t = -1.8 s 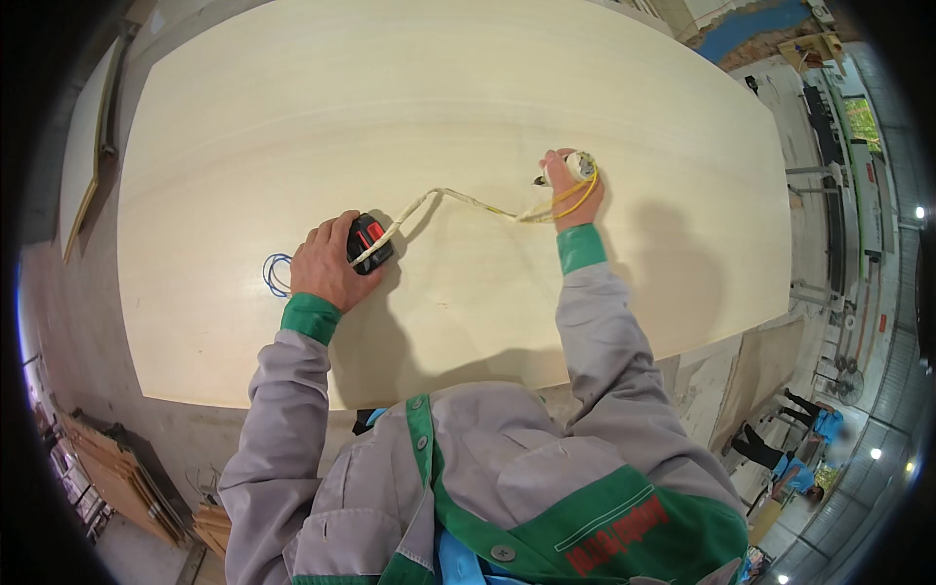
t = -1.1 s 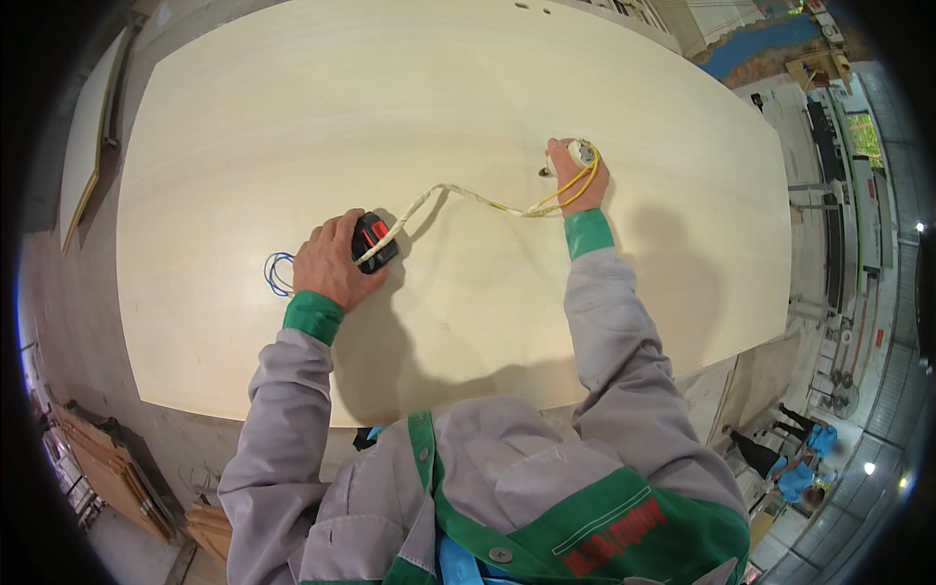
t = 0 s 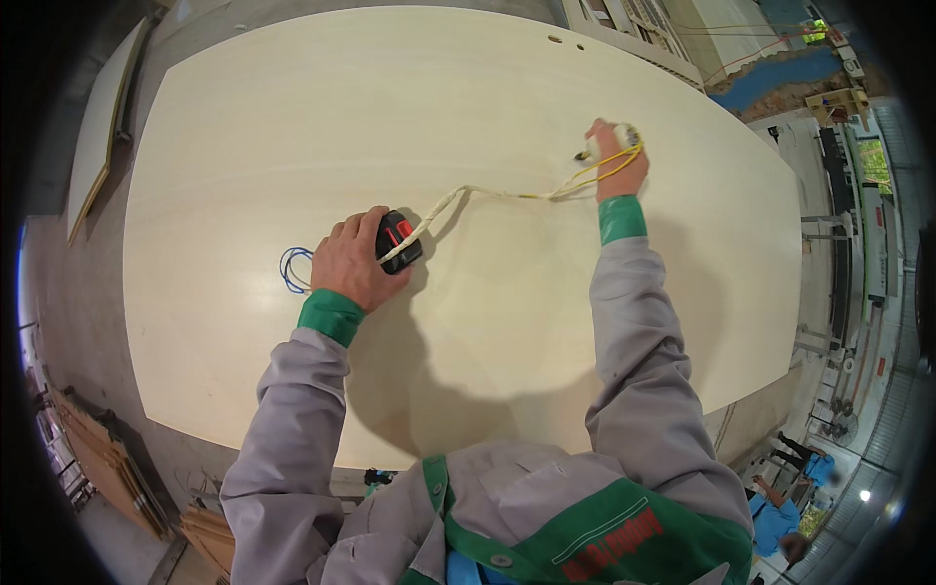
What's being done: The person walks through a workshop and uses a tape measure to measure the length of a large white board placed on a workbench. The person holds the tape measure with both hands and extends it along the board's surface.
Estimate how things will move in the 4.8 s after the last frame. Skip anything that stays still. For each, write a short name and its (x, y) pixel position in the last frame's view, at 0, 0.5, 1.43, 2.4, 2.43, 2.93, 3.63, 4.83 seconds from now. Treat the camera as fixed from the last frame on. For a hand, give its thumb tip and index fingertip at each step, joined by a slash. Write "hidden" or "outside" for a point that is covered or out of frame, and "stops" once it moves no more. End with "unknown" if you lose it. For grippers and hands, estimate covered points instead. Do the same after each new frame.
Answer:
black and red battery pack: (393, 241) (392, 238) (394, 232) (396, 234) (396, 235) (395, 230) (378, 257) (271, 492)
white wired handheld motor tool: (616, 140) (601, 139) (611, 115) (606, 73) (601, 74) (591, 66) (652, 391) (418, 529)
left hand: (400, 266)/(383, 212) (400, 263)/(381, 211) (401, 257)/(379, 206) (403, 256)/(381, 208) (403, 256)/(381, 207) (402, 251)/(380, 202) (387, 289)/(361, 231) (275, 500)/(270, 481)
right hand: (593, 123)/(592, 131) (584, 119)/(588, 127) (596, 96)/(600, 101) (587, 55)/(597, 59) (581, 54)/(595, 59) (574, 45)/(586, 49) (640, 371)/(646, 364) (399, 518)/(408, 517)

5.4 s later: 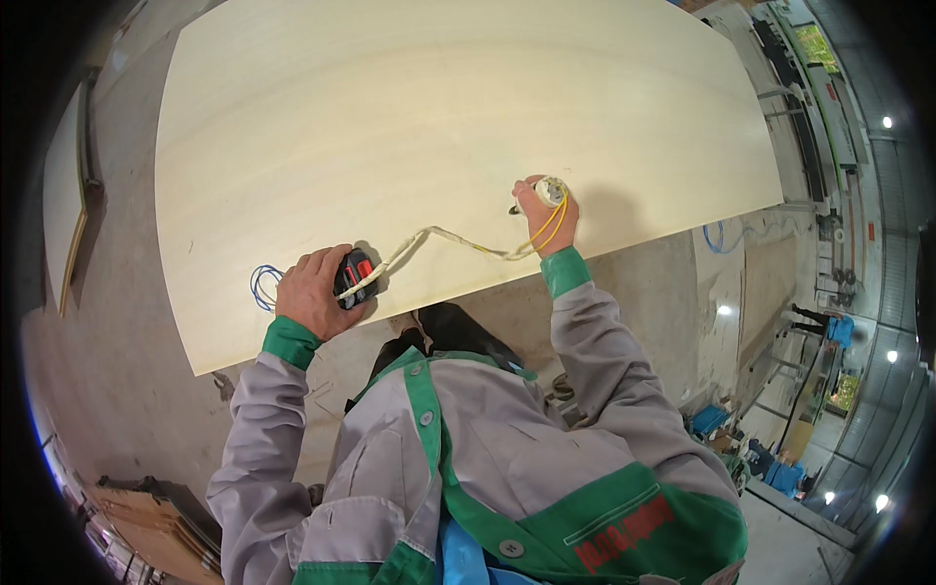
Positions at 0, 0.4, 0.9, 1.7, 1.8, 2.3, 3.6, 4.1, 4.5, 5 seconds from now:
black and red battery pack: (352, 278) (350, 273) (349, 265) (350, 265) (350, 266) (351, 266) (351, 258) stops
white wired handheld motor tool: (544, 193) (536, 173) (549, 148) (535, 165) (550, 158) (539, 147) (523, 106) (533, 82) (516, 83) (526, 67)
left hand: (363, 302)/(348, 247) (360, 296)/(341, 245) (361, 285)/(335, 239) (364, 286)/(334, 242) (364, 285)/(334, 242) (366, 285)/(335, 242) (363, 277)/(333, 237) stops
right hand: (526, 183)/(530, 184) (514, 162)/(521, 163) (515, 148)/(522, 149) (510, 156)/(522, 157) (521, 154)/(530, 155) (516, 135)/(523, 139) (499, 96)/(510, 101) (502, 78)/(511, 79) (491, 76)/(507, 77) (493, 66)/(505, 62)

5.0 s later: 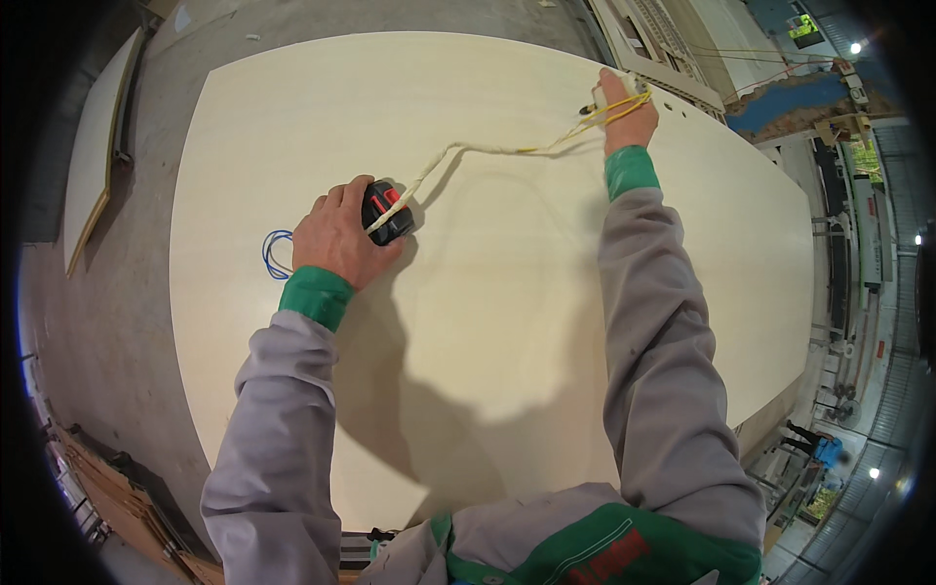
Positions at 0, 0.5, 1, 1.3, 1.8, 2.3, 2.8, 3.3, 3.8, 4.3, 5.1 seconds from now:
black and red battery pack: (382, 212) (382, 213) (375, 209) (361, 197) (355, 202) (263, 503) (257, 520) (259, 521) (258, 525) (255, 531) (252, 533)
white wired handheld motor tool: (620, 91) (597, 81) (603, 44) (589, 37) (633, 306) (448, 571) (398, 559) (394, 534) (388, 531) (371, 518) (365, 536)
left hand: (391, 238)/(369, 185) (389, 236)/(368, 187) (384, 233)/(362, 184) (370, 222)/(348, 172) (365, 238)/(338, 179) (264, 510)/(264, 486) (260, 526)/(257, 508) (263, 529)/(258, 511) (266, 536)/(253, 512) (263, 543)/(245, 517) (263, 546)/(239, 519)
right hand: (590, 77)/(600, 82) (578, 61)/(589, 69) (576, 30)/(584, 38) (564, 21)/(578, 31) (622, 278)/(630, 279) (433, 557)/(444, 551) (372, 548)/(382, 544) (369, 526)/(379, 521) (354, 520)/(368, 514) (346, 511)/(365, 504) (328, 529)/(347, 518)

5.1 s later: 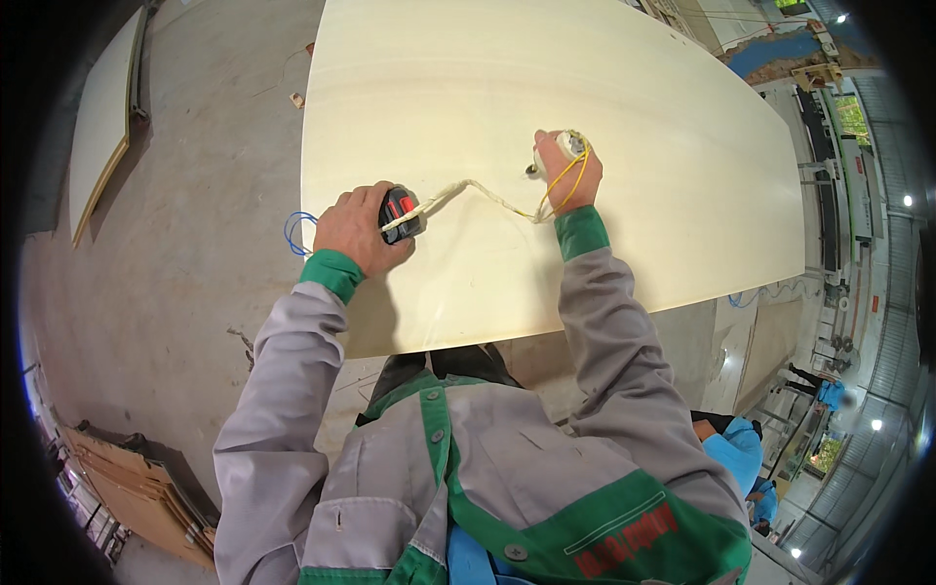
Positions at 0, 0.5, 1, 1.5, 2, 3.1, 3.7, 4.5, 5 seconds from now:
black and red battery pack: (396, 214) (394, 220) (393, 215) (392, 209) (391, 204) (390, 194) (387, 188) (385, 177) (383, 176)
white wired handheld motor tool: (563, 149) (543, 133) (555, 94) (546, 93) (541, 82) (537, 54) (531, 47) (545, 9) (519, 6)
left hand: (401, 240)/(388, 189) (399, 245)/(386, 193) (400, 241)/(385, 189) (400, 234)/(382, 182) (398, 229)/(378, 178) (396, 215)/(375, 171) (395, 210)/(371, 166) (394, 197)/(369, 156) (392, 196)/(368, 154)
right hand: (529, 144)/(536, 152) (525, 120)/(532, 129) (524, 93)/(531, 103) (522, 81)/(534, 94) (515, 72)/(528, 84) (511, 42)/(527, 48) (509, 31)/(525, 39) (512, 6)/(524, 12) outside/(514, 1)

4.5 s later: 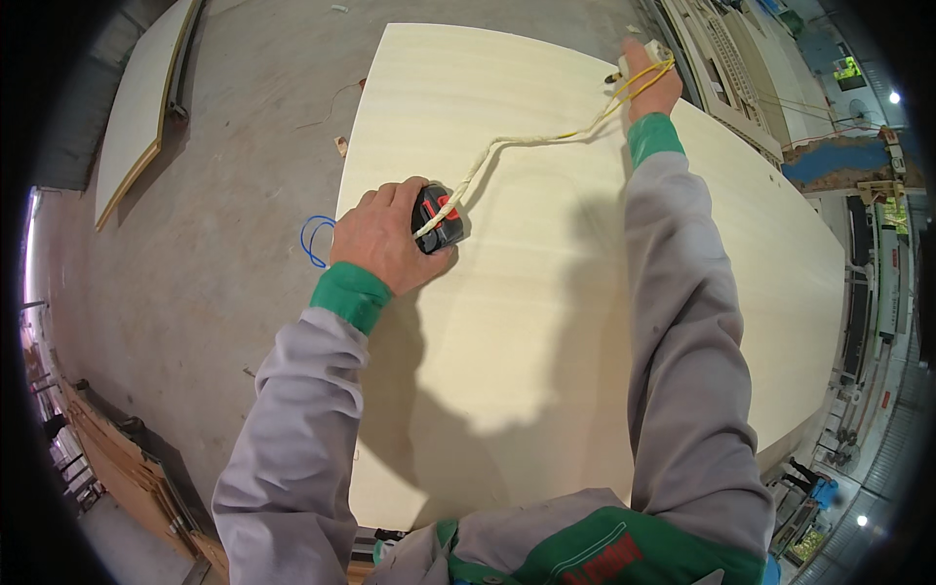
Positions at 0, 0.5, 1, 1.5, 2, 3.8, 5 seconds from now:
black and red battery pack: (434, 218) (432, 217) (403, 177) (382, 343) (334, 477) (335, 509) (333, 504)
white wired handheld motor tool: (645, 60) (616, 52) (667, 141) outside outside (564, 536) (606, 455)
left hand: (441, 246)/(419, 187) (438, 243)/(419, 184) (413, 209)/(387, 135) (376, 383)/(385, 308) (326, 497)/(346, 458) (339, 531)/(339, 489) (337, 526)/(335, 483)
right hand: (612, 48)/(621, 59) (602, 30)/(610, 44) (632, 113)/(661, 115) outside outside (544, 525)/(554, 517) (585, 444)/(591, 438)

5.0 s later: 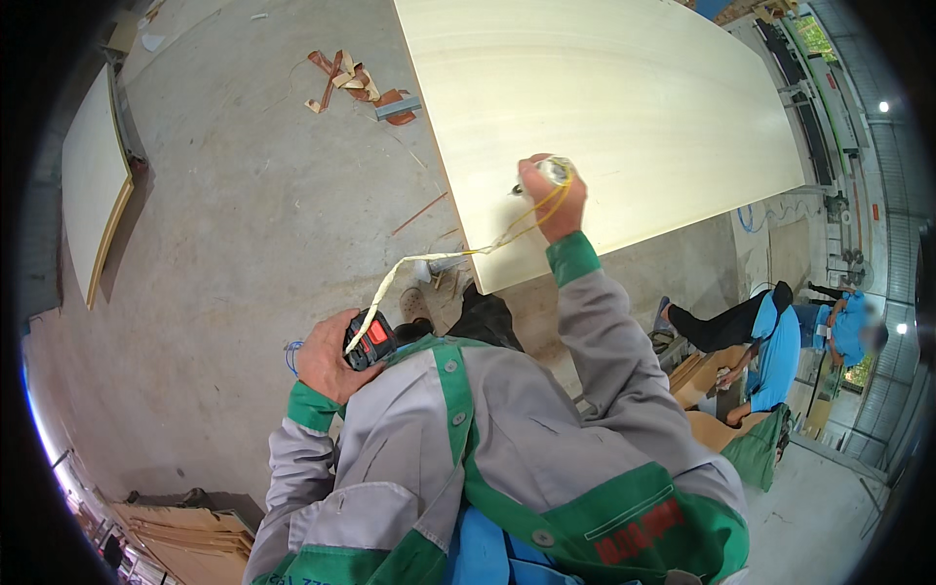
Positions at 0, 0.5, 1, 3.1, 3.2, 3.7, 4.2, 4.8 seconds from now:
black and red battery pack: (367, 339) (364, 334) (363, 327) (329, 225) (328, 211) (314, 164) (313, 141) (312, 108)
white wired handheld motor tool: (547, 174) (547, 149) (534, 125) (519, 57) (519, 55) (520, 29) (497, 25) outside
left hand: (381, 365)/(359, 313) (382, 354)/(354, 308) (373, 338)/(347, 297) (339, 242)/(321, 197) (334, 229)/(318, 187) (307, 172)/(310, 140) (312, 159)/(312, 120) (313, 127)/(314, 88)
right hand: (522, 169)/(529, 170) (522, 137)/(530, 143) (508, 118)/(516, 123) (496, 50)/(505, 58) (495, 45)/(504, 54) (491, 23)/(500, 33) (482, 11)/(489, 21) outside

